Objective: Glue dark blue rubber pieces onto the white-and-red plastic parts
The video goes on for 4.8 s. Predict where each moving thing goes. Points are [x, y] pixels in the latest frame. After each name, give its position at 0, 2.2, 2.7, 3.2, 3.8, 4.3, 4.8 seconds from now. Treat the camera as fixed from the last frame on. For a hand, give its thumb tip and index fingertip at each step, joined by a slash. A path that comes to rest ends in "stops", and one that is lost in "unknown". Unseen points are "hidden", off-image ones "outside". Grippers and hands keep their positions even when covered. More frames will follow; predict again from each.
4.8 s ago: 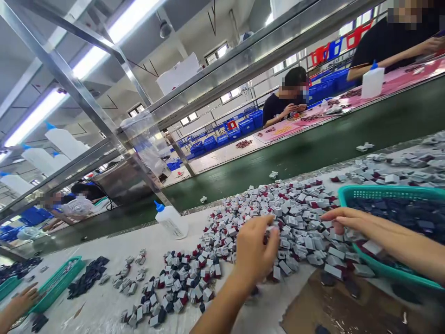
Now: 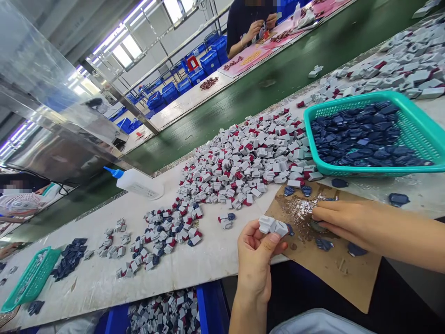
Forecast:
white plastic part: [316, 71] [316, 71] [283, 55] [244, 107] [268, 227] [278, 235] [288, 238]
dark blue rubber piece: hidden hidden hidden [352, 167] [314, 221] [308, 223] [304, 233]
left hand: [282, 230]/[273, 222] [240, 122]/[241, 110] [272, 81]/[266, 84] [218, 160]/[211, 156] [279, 231]/[265, 222] [291, 239]/[269, 227] [305, 245]/[280, 231]

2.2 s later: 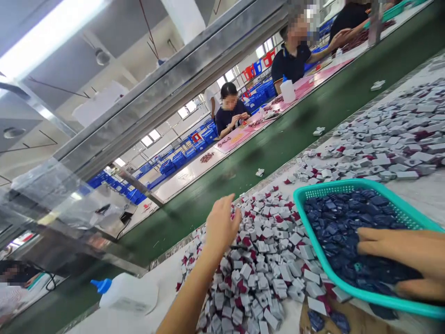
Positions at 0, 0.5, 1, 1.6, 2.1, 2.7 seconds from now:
white plastic part: [260, 173] [255, 162] [203, 293] outside outside outside
dark blue rubber piece: hidden hidden [382, 310] outside outside outside
left hand: [234, 215]/[233, 202] [257, 166]/[253, 168] [211, 285]/[205, 271] outside outside outside
right hand: [394, 272]/[357, 252] [359, 248]/[339, 249] [373, 310]/[361, 293] outside outside outside

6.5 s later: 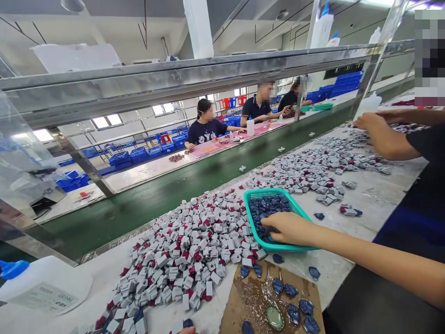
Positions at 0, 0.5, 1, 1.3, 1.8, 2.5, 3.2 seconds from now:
dark blue rubber piece: hidden hidden [276, 242] [280, 314] [276, 318] outside outside
right hand: [272, 234]/[270, 233] [259, 219]/[263, 221] [274, 248]/[268, 243] [282, 315]/[272, 313] [279, 316]/[272, 318] outside outside

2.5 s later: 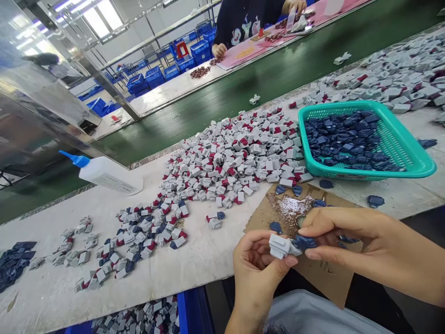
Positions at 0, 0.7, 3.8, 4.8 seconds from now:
white plastic part: [254, 99] [254, 99] [170, 138] [255, 220]
dark blue rubber piece: [305, 243] [306, 254] hidden hidden
dark blue rubber piece: hidden hidden [338, 196] [326, 215]
left hand: [302, 256]/[276, 236] [300, 262]/[280, 248] [173, 145]/[172, 156] [264, 220]/[258, 221]
right hand: [304, 252]/[299, 242] [300, 265]/[301, 265] [347, 192]/[320, 197] [325, 221]/[303, 212]

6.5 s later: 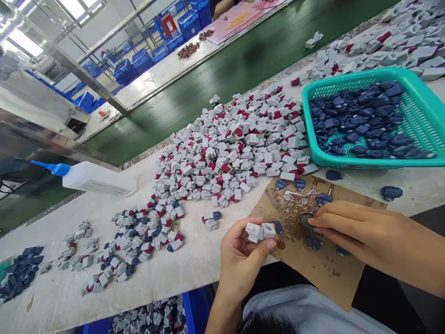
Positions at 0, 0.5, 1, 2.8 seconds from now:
white plastic part: [260, 231] [293, 246] [298, 247] hidden
white plastic part: [215, 99] [215, 99] [215, 99] [156, 104]
dark blue rubber piece: [315, 224] [319, 230] [316, 239] hidden
left hand: [278, 239]/[266, 223] [316, 256]/[300, 241] [315, 256]/[306, 244] [156, 114]/[160, 127]

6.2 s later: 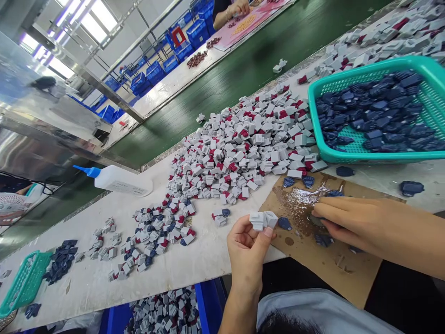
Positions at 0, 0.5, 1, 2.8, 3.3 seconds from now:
white plastic part: [263, 220] [291, 234] [288, 240] hidden hidden
white plastic part: [200, 118] [200, 118] [200, 118] [148, 128] [205, 229]
dark blue rubber piece: hidden [310, 227] [300, 231] hidden hidden
left hand: [276, 224]/[266, 218] [302, 241]/[293, 231] [304, 249]/[294, 242] [150, 141]/[153, 141] [210, 228]/[212, 220]

